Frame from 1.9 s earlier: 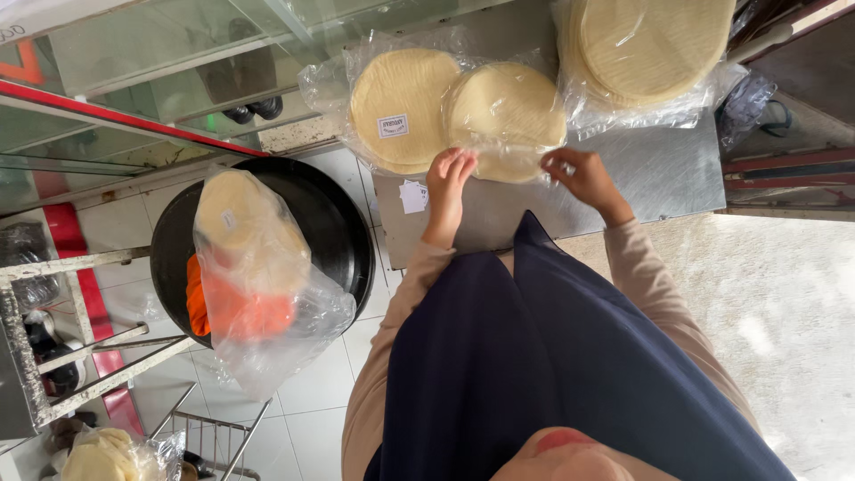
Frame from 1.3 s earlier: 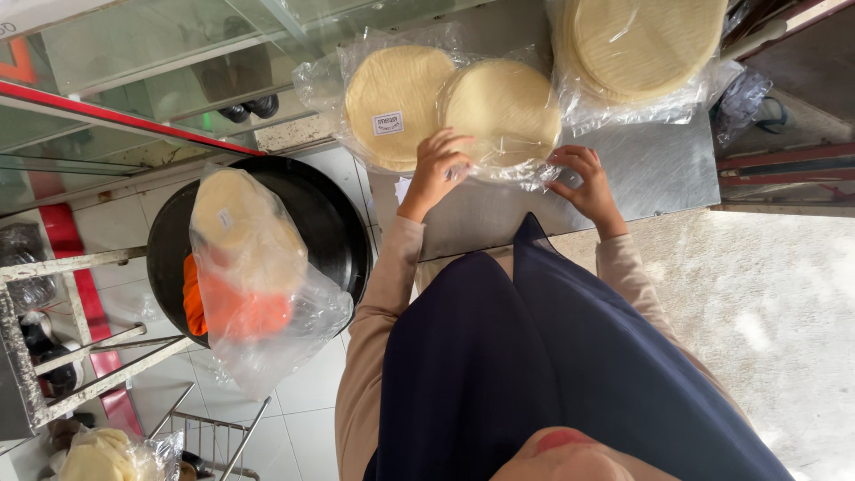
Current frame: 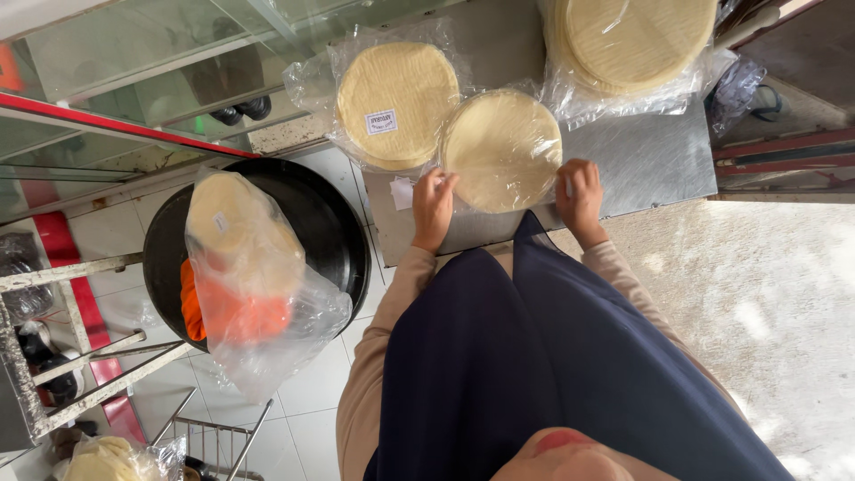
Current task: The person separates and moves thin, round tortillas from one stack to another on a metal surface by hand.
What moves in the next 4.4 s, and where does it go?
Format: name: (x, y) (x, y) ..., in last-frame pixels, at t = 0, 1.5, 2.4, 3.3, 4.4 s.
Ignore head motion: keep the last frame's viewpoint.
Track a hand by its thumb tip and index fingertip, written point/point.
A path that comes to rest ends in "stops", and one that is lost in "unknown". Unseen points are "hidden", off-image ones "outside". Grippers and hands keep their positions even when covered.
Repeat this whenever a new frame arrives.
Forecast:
plastic-wrapped tortilla pack: (501, 151) (518, 174) (628, 5) outside (629, 12)
small white paper label: (381, 122) (381, 122) (381, 122) (381, 122) (364, 126)
left hand: (450, 186)/(455, 176) (471, 144)/(475, 148) outside outside (347, 118)/(338, 116)
right hand: (561, 172)/(561, 167) (571, 121)/(561, 131) outside outside (425, 112)/(437, 108)

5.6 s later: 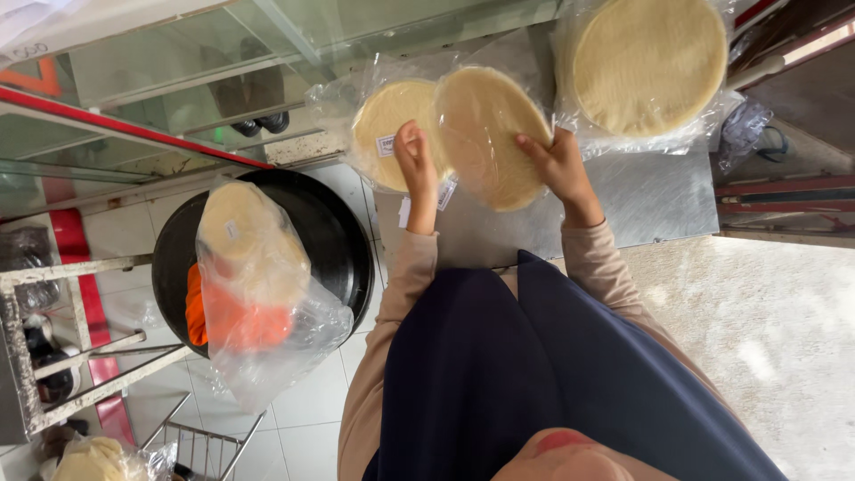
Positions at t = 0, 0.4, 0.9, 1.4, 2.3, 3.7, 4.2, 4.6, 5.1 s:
stack of round tortillas: (492, 138) (519, 113) (477, 167) (514, 162) (507, 185) (499, 161) (533, 155) (612, 133) (620, 119)
clear plastic bag: (489, 134) (511, 115) (498, 145) (522, 150) (521, 186) (524, 171) (514, 156) (454, 147) (461, 134)
small white paper label: hidden hidden hidden hidden (524, 205) hidden (529, 192) (582, 179) (578, 169)
left hand: (427, 133)/(419, 120) (418, 137)/(415, 145) (456, 115)/(472, 116) (506, 130)/(509, 123) (460, 138)/(459, 139) (467, 122)/(464, 133) (406, 102)/(402, 123) (346, 122)/(346, 135) (508, 175)/(496, 147)
right hand: (521, 138)/(521, 136) (567, 124)/(559, 123) (546, 134)/(549, 121) (529, 158)/(544, 123) (530, 168)/(528, 137) (531, 172)/(524, 154) (588, 160)/(580, 164) (664, 152)/(665, 135) (676, 151)/(686, 128)

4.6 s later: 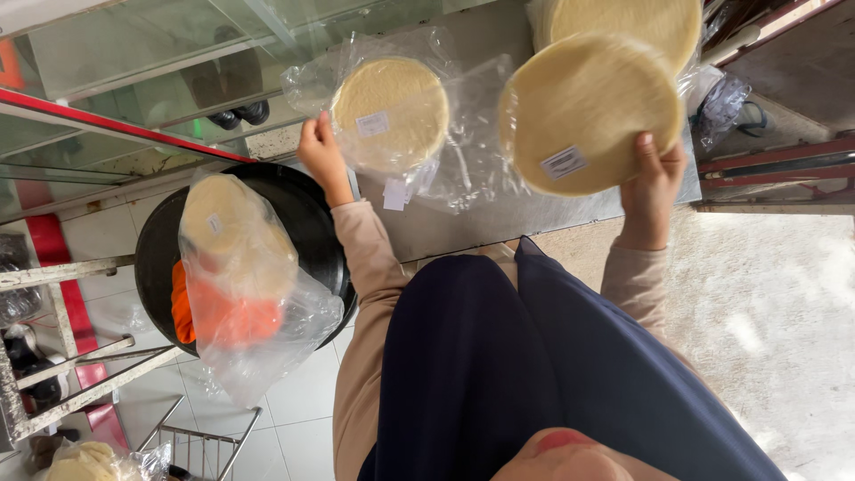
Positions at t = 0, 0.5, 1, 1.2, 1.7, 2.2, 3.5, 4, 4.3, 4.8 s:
stack of round tortillas: (590, 115) (598, 100) (545, 108) (545, 110) (544, 106) (513, 120) (464, 136) (442, 149) stops
clear plastic bag: (434, 136) (504, 107) stops
small white paper label: (562, 163) (558, 153) (511, 151) (504, 150) (392, 158) (402, 191) (394, 196) stops
thin bunch of tortillas: hidden hidden hidden hidden hidden hidden (506, 128) (526, 131) (493, 141) (484, 142)
left hand: (324, 116)/(325, 129) (488, 163)/(475, 134) (525, 171)/(498, 133) (517, 162)/(502, 132) (386, 164)/(380, 160) (401, 184)/(396, 181) (420, 154)/(419, 136) (418, 163)/(406, 144) (503, 164)/(486, 142) (472, 158)/(468, 155)
right hand: (643, 132)/(644, 115) (655, 130)/(663, 107) (579, 154)/(582, 140) (561, 162)/(565, 146) (579, 146)/(584, 129) (553, 150)/(558, 134) (526, 136)/(517, 128) (553, 137)/(550, 125) (503, 152)/(503, 149) (522, 150)/(510, 153)

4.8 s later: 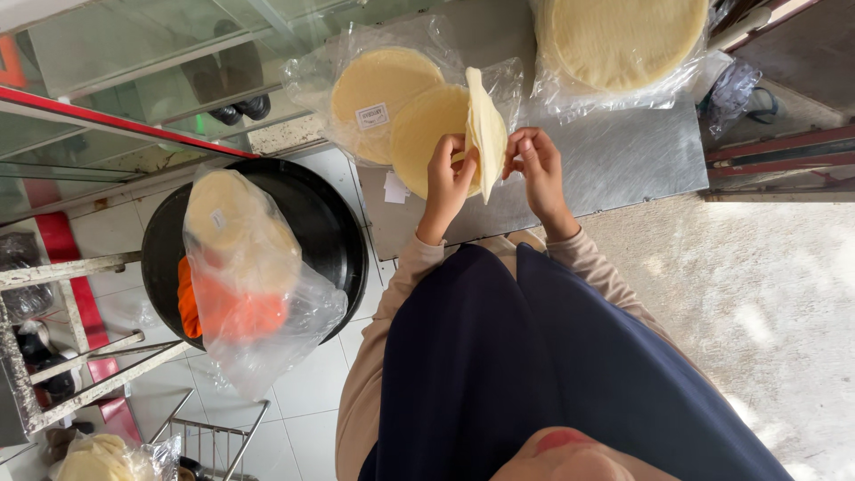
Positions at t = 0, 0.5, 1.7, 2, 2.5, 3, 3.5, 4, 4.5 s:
stack of round tortillas: (438, 138) (438, 138) (447, 149) (453, 154) stops
thin bunch of tortillas: (486, 134) (496, 139) (595, 147) (581, 150) (455, 143) (464, 139) (468, 135) stops
left hand: (474, 151)/(470, 147) (501, 164)/(489, 153) (402, 154)/(402, 166) (443, 154)/(436, 146) (424, 155)/(421, 157) (471, 162)/(475, 160) (481, 162)/(483, 162) (482, 162)/(484, 161) (471, 157)/(473, 158)
right hand: (525, 141)/(513, 144) (508, 154)/(505, 152) (667, 144)/(654, 138) (607, 133)/(601, 126) (510, 149)/(515, 123) (480, 169)/(484, 158) (485, 165)/(489, 156) (492, 157)/(489, 155) (501, 145)/(493, 149)

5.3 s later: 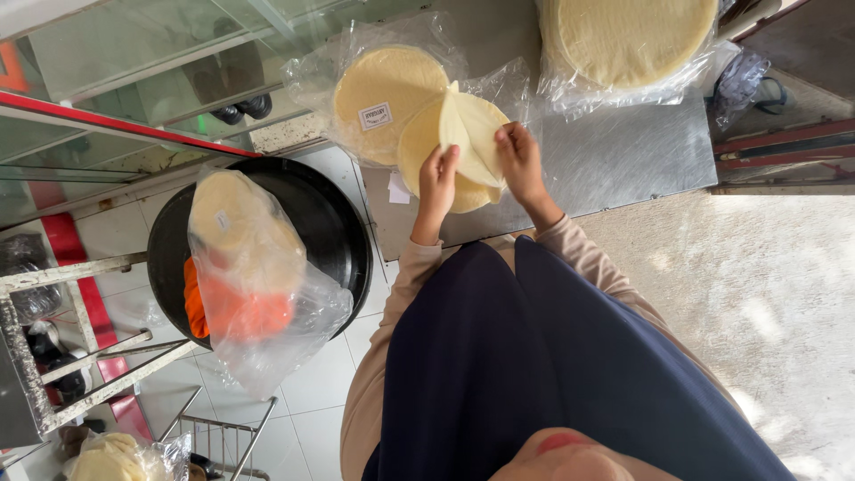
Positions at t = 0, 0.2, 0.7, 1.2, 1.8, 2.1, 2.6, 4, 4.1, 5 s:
thin bunch of tortillas: (461, 138) (438, 126) (416, 147) (370, 146) (453, 144) (468, 140) (470, 139) (466, 142) (466, 142) (457, 149)
single thin tortilla: (481, 138) (489, 121) (500, 133) (695, 157) (604, 161) stops
left hand: (456, 150)/(460, 152) (417, 144)/(423, 159) (365, 154)/(376, 134) (360, 155)/(360, 138) (472, 152)/(464, 158) (483, 159)/(483, 148) (492, 165)/(486, 153) (487, 168)/(486, 166) (489, 168)/(487, 169) (466, 157)/(462, 166)
right hand: (499, 131)/(496, 139) (529, 118)/(522, 129) (551, 125)/(542, 133) (715, 143)/(710, 145) (489, 177)/(497, 157) (494, 163)/(493, 158) (497, 160)/(490, 163) (494, 157)/(493, 161) (495, 158)/(494, 163) (504, 149)/(497, 155)

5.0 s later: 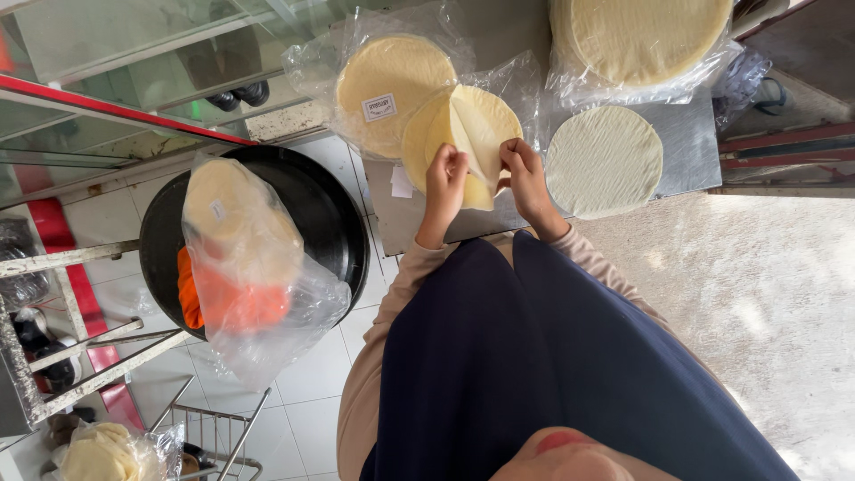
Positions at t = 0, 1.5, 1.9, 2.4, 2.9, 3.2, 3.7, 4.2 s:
thin bunch of tortillas: (457, 144) (386, 176) (420, 153) (446, 153) (467, 155) (465, 154) (467, 161) (468, 166)
single thin tortilla: (486, 139) (661, 178) (629, 159) (616, 159) stops
left hand: (466, 153)/(462, 162) (333, 152)/(351, 144) (447, 156)/(439, 157) (473, 159)/(470, 150) (482, 166)/(479, 152) (487, 168)/(483, 154) (483, 169)/(478, 158) (478, 160)/(470, 176)
right hand: (505, 146)/(498, 151) (728, 171)/(723, 162) (598, 143)/(600, 135) (548, 156)/(555, 135) (492, 170)/(493, 166) (495, 167)/(495, 167) (508, 150)/(504, 156) (505, 154)/(500, 159)

